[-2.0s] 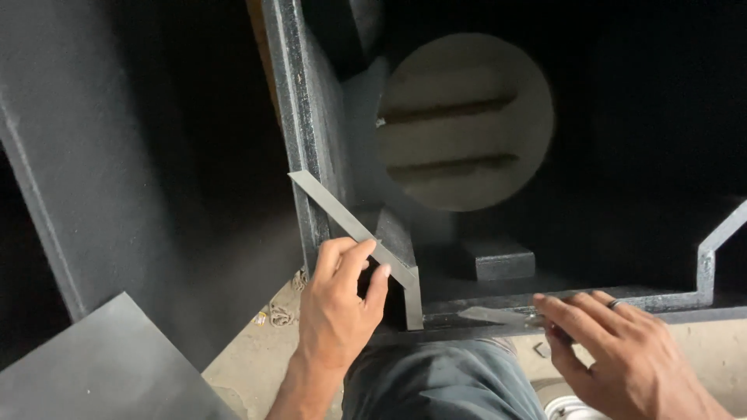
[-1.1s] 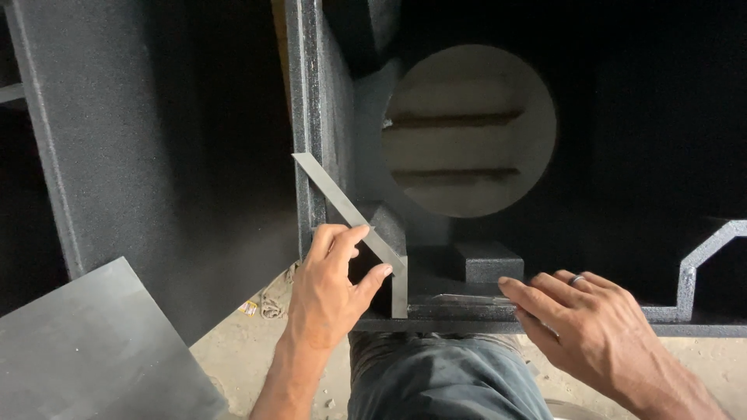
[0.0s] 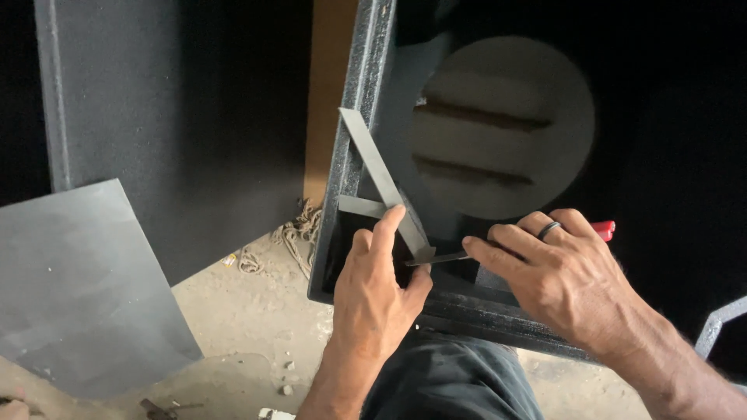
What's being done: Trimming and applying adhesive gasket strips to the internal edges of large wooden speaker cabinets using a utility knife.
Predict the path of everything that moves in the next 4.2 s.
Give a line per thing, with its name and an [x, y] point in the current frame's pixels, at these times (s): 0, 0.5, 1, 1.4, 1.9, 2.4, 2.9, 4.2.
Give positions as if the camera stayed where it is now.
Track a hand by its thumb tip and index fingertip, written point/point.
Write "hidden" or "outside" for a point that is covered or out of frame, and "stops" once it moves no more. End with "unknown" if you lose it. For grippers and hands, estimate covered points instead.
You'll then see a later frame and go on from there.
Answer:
red-handled utility knife: [490, 249] [484, 246] [489, 247] [489, 252] [487, 254] [489, 253] [479, 252] [453, 245]
left hand: [424, 269]/[401, 211] [423, 269]/[400, 210] [419, 269]/[401, 212] [419, 269]/[401, 211] [420, 269]/[402, 212] [417, 267]/[401, 212] [421, 267]/[403, 209] [395, 243]/[398, 215]
right hand: [506, 251]/[473, 240] [497, 252]/[467, 238] [500, 256]/[470, 241] [498, 260]/[472, 244] [497, 263]/[473, 245] [498, 260]/[472, 244] [490, 255]/[458, 243] [442, 263]/[450, 254]

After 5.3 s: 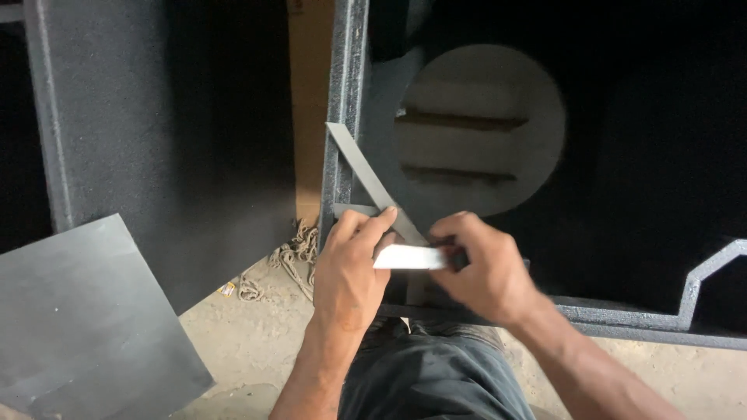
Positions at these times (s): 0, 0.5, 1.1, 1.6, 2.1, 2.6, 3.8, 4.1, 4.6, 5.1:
red-handled utility knife: [444, 258] [447, 275] [554, 196] [444, 215] [438, 210] [437, 210] [437, 213] [439, 217] [440, 223] [441, 233]
long gray gasket strip: [376, 189] [373, 184] [376, 188] [373, 188] [374, 186] [372, 186] [372, 185] [370, 184] [371, 188] [380, 205]
left hand: [391, 236]/[392, 211] [395, 233]/[394, 210] [388, 240]/[393, 208] [393, 245]/[393, 212] [401, 242]/[394, 213] [402, 242]/[394, 214] [412, 244]/[411, 222] [411, 242]/[413, 222] [357, 204]/[375, 174] [392, 215]/[386, 202]
right hand: [435, 269]/[437, 235] [439, 258]/[429, 251] [546, 198]/[532, 180] [421, 238]/[415, 228] [416, 236]/[415, 231] [413, 238]/[414, 232] [415, 243]/[412, 234] [414, 243]/[411, 233] [422, 249]/[425, 235] [420, 250]/[441, 249]

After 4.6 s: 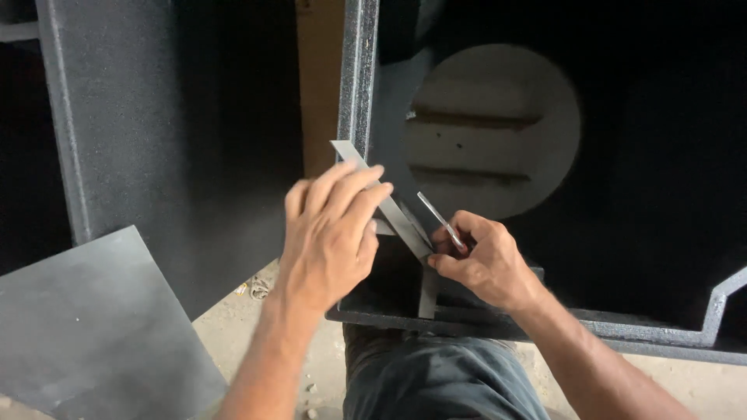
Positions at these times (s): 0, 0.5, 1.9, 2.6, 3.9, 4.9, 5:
red-handled utility knife: [454, 237] [455, 247] [459, 244] [462, 243] [514, 179] [367, 305] [365, 311]
long gray gasket strip: [384, 203] [394, 220] [391, 228] [388, 219] [398, 208] [378, 198] [379, 199]
left hand: [371, 220]/[389, 190] [405, 231]/[399, 218] [413, 238]/[387, 229] [415, 239]/[401, 218] [399, 210]/[389, 207] [389, 204]/[399, 207] [391, 203]/[399, 208]
right hand: [435, 263]/[439, 248] [433, 264]/[455, 264] [430, 265]/[463, 258] [434, 265]/[470, 254] [489, 241]/[454, 202] [352, 310]/[386, 287] [351, 318]/[384, 292]

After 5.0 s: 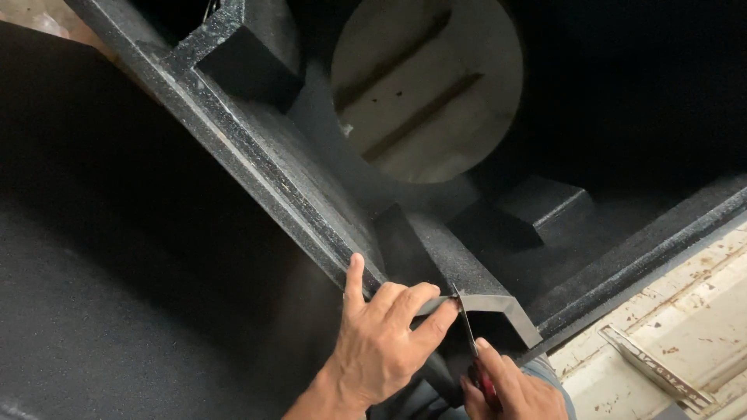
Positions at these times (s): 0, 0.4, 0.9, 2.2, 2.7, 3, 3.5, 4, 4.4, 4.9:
red-handled utility knife: [479, 367] [476, 369] [475, 366] [476, 376] [502, 398] [575, 353] [534, 311] [524, 303] [493, 297] [483, 294]
long gray gasket strip: [426, 307] [423, 310] [423, 311] [419, 315] [423, 318] [437, 339] [354, 324] [346, 344] [347, 412] [356, 409]
left hand: [439, 301]/[452, 302] [441, 299]/[451, 308] [441, 301]/[450, 310] [439, 305]/[452, 313] [442, 304]/[450, 325] [445, 334]/[455, 321] [426, 301]/[451, 312] [437, 316]/[435, 340] [439, 379]/[438, 385] [436, 377]/[436, 393]
right hand: [471, 379]/[480, 340] [468, 383]/[478, 342] [467, 384]/[475, 343] [467, 386]/[468, 363] outside/[496, 396] [528, 363]/[536, 359] [506, 327]/[495, 308] [495, 320]/[496, 305] [482, 306]/[488, 309] [472, 300]/[483, 303]

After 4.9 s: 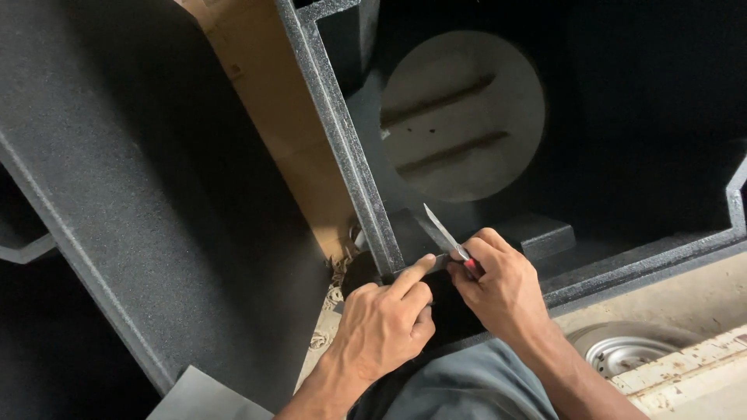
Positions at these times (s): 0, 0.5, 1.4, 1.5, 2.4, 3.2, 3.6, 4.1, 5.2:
red-handled utility knife: [466, 260] [467, 253] [514, 307] [514, 306] [455, 237] [488, 274] [544, 308] [554, 340] outside
long gray gasket strip: [340, 307] [343, 307] [350, 318] [349, 318] hidden hidden hidden hidden outside
left hand: [411, 303]/[409, 311] [414, 306]/[413, 312] [421, 309]/[417, 326] [424, 312]/[419, 324] [425, 332]/[416, 327] outside outside outside outside
right hand: [455, 264]/[464, 268] [460, 266]/[481, 272] [505, 317]/[508, 312] [507, 317]/[496, 300] [447, 269]/[457, 251] [497, 319]/[505, 269] [546, 352]/[548, 311] [568, 355]/[568, 348] outside

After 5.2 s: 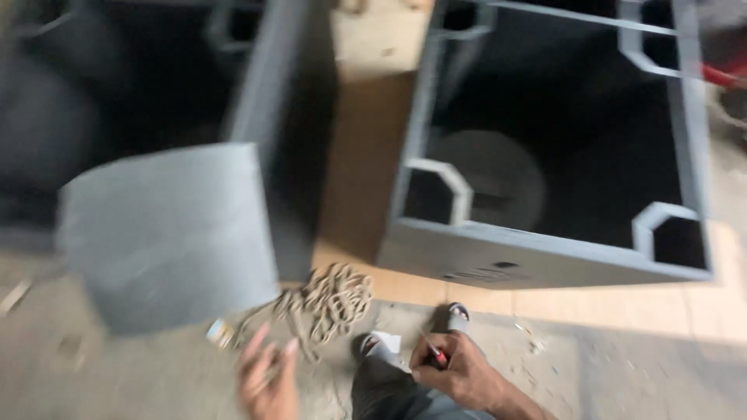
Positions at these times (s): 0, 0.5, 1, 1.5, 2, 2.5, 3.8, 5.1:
red-handled utility knife: [439, 357] [570, 334] [740, 261] [688, 278] [727, 284] outside [697, 248] [731, 275]
long gray gasket strip: [271, 373] [518, 322] [686, 250] [661, 247] [675, 224] [708, 220] [650, 221] [683, 262]
left hand: [285, 354]/[288, 341] [458, 324]/[451, 316] [416, 346]/[391, 322] [684, 232]/[660, 230] [696, 221]/[693, 210] [712, 212]/[719, 209] [659, 237]/[634, 222] [693, 268]/[700, 233]
right hand: [414, 372]/[416, 373] [548, 344]/[556, 346] [705, 270]/[705, 270] [652, 273]/[663, 277] [694, 262]/[685, 263] [731, 229]/[703, 224] [698, 260]/[687, 252] [704, 276]/[693, 274]

